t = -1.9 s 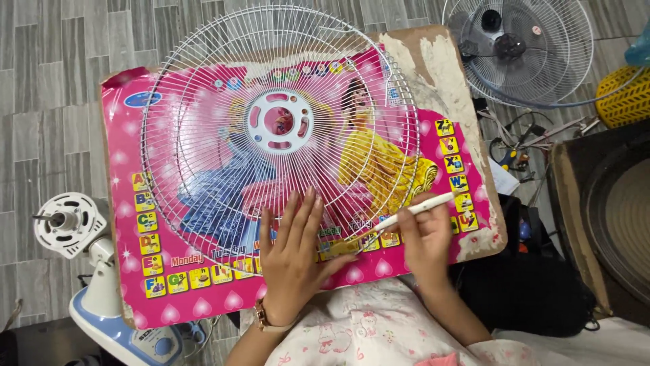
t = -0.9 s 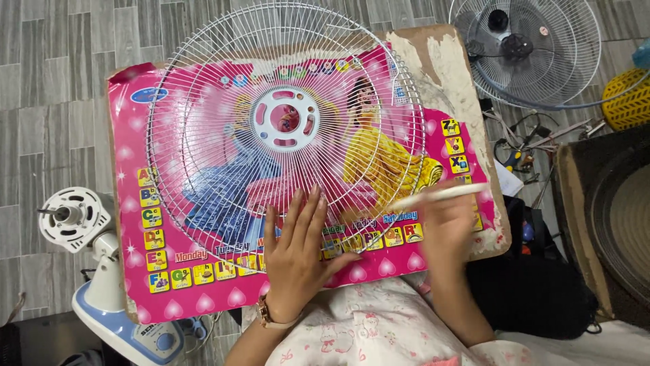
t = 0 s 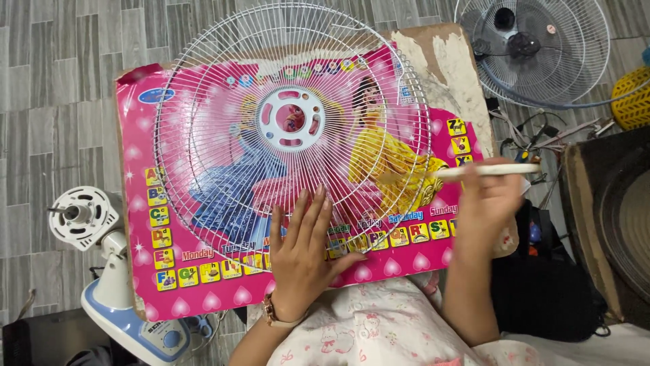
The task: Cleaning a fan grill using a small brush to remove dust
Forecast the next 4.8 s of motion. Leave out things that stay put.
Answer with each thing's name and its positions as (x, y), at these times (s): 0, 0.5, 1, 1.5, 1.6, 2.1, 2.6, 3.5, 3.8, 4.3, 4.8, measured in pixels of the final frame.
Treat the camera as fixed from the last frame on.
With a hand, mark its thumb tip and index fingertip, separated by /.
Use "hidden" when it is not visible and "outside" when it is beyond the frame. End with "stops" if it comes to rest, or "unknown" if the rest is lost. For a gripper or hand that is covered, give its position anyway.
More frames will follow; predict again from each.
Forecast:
white wire fan grill with open hub: (290, 121) (296, 116) (293, 117) (291, 118) (295, 119) (307, 127) stops
small white-handled brush: (457, 173) (423, 185) (390, 216) (530, 179) (514, 181) (537, 198) (417, 238) (488, 187) (461, 195) (404, 233) (400, 229)
left hand: (370, 254)/(329, 200) (339, 271)/(312, 213) (321, 239)/(300, 216) (309, 242)/(270, 197) (312, 246)/(279, 197) (279, 252)/(267, 201) (358, 266)/(326, 205) (363, 267)/(326, 204) (363, 266)/(325, 203) stops
right hand: (464, 171)/(485, 165) (421, 185)/(439, 177) (405, 208)/(415, 193) (552, 178)/(542, 173) (538, 180)/(525, 176) (563, 191)/(557, 178) (433, 228)/(444, 211) (501, 184)/(531, 180) (475, 193)/(505, 190) (419, 223)/(448, 217) (414, 223)/(444, 213)

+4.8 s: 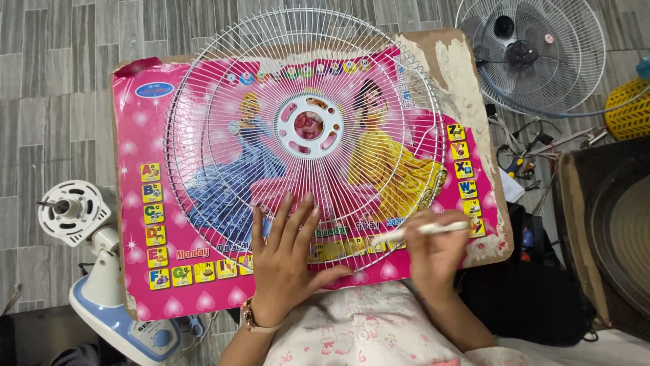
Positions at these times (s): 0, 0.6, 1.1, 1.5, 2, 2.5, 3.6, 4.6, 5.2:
white wire fan grill with open hub: (308, 128) (307, 128) (310, 129) (309, 129) (309, 129) (309, 129) (298, 138) stops
small white-handled brush: (398, 235) (451, 200) (457, 191) (427, 204) (473, 178) (434, 201) (472, 182) (424, 204) (407, 218)
left hand: (359, 269)/(320, 206) (358, 270)/(319, 207) (359, 270)/(320, 209) (359, 271)/(327, 212) (354, 266)/(331, 219) (338, 252)/(326, 204) (353, 252)/(322, 207) stops
right hand: (412, 229)/(441, 220) (459, 201)/(472, 195) (465, 191)/(484, 187) (432, 205)/(456, 196) (480, 179)/(498, 174) (452, 191)/(467, 181) (480, 180)/(480, 175) (456, 193)/(456, 187) (441, 203)/(440, 198)

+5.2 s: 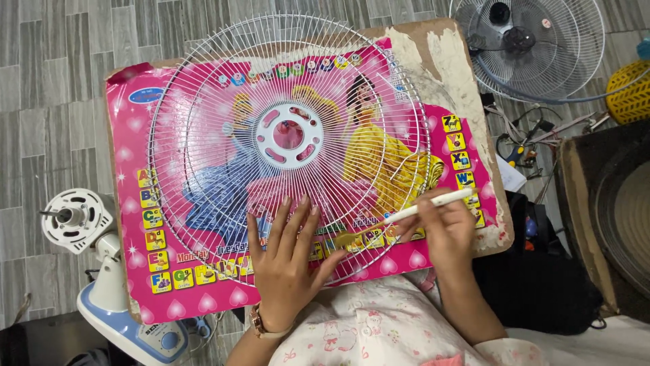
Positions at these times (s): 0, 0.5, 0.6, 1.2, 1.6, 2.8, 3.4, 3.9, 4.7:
white wire fan grill with open hub: (288, 137) (291, 139) (288, 138) (289, 138) (287, 139) (290, 141) (330, 134) stops
small white-handled brush: (402, 215) (453, 189) (408, 218) (412, 219) (457, 192) (422, 176) (494, 249) (431, 221) (464, 212)
left hand: (348, 250)/(317, 208) (349, 252)/(318, 210) (348, 251)/(318, 210) (347, 249)/(318, 208) (340, 248)/(316, 210) (324, 288)/(255, 232) (311, 256)/(265, 187) (355, 268)/(318, 212) (355, 269)/(320, 212)
right hand: (436, 198)/(435, 193) (463, 190)/(462, 188) (438, 204)/(436, 198) (442, 205)/(440, 201) (476, 187)/(473, 184) (417, 178)/(413, 162) (511, 246)/(494, 234) (453, 220)/(454, 217) (477, 210)/(504, 212)

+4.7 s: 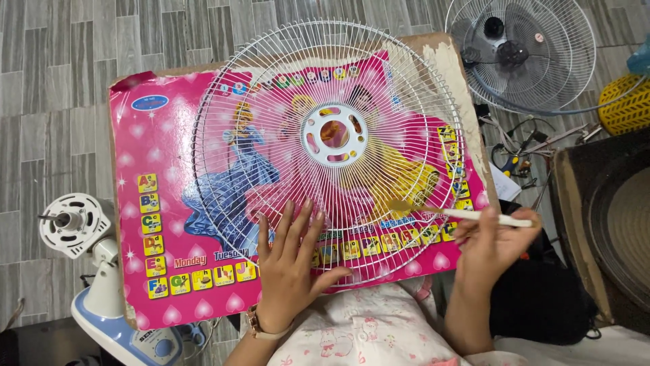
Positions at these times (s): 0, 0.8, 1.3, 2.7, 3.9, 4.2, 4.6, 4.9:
white wire fan grill with open hub: (333, 137) (334, 134) (335, 134) (338, 137) (340, 127) stops
small white-handled brush: (463, 215) (456, 229) (454, 237) (510, 154) (455, 205) (445, 216) (455, 215) (443, 223)
left hand: (356, 270)/(322, 213) (363, 281)/(326, 214) (362, 280)/(327, 214) (361, 288)/(330, 215) (373, 274)/(334, 213) stops
right hand: (476, 213)/(502, 214) (477, 224)/(496, 215) (485, 225)/(506, 219) (526, 148)/(518, 151) (492, 198)/(491, 197) (486, 208)/(481, 207) (486, 213)/(480, 212) (482, 211)/(475, 210)

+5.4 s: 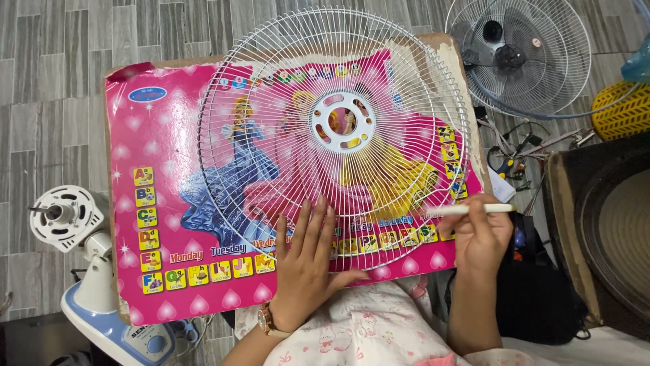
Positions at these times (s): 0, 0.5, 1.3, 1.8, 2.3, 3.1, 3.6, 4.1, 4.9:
white wire fan grill with open hub: (341, 124) (340, 126) (340, 125) (341, 125) (313, 125) (276, 125) (335, 134) (332, 132) (329, 134)
small white-handled brush: (445, 210) (436, 210) (451, 207) (481, 199) (510, 214) (500, 206) (497, 202) (424, 225) (442, 204)
left hand: (373, 277)/(331, 210) (370, 268)/(325, 208) (367, 260)/(323, 206) (359, 260)/(331, 207) (296, 261)/(273, 203) (368, 238)/(362, 217) (368, 278)/(363, 241) (350, 272)/(320, 212) (347, 273)/(324, 217)
right hand: (475, 203)/(467, 202) (470, 198)/(461, 197) (470, 204)/(469, 200) (510, 195)/(502, 191) (529, 213)/(526, 209) (533, 205)/(519, 200) (520, 199)/(513, 196) (455, 210)/(483, 204) (470, 188)/(466, 183)

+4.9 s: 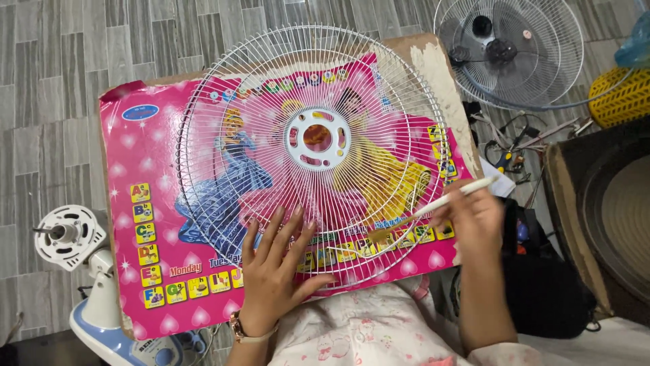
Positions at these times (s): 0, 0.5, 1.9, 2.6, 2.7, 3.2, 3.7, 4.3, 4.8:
small white-handled brush: (435, 205) (428, 220) (453, 216) (416, 251) (418, 249) (467, 225) (446, 226) (453, 213) (480, 159)
left hand: (340, 279)/(315, 224) (344, 292)/(316, 224) (343, 283)/(311, 222) stops
right hand: (462, 188)/(458, 183) (461, 200)/(459, 197) (477, 207)/(477, 201) (435, 250)/(434, 241) (442, 246)/(441, 236) (480, 228)/(481, 220) (467, 219)/(472, 209) (474, 204)/(477, 193) (496, 156)/(499, 148)

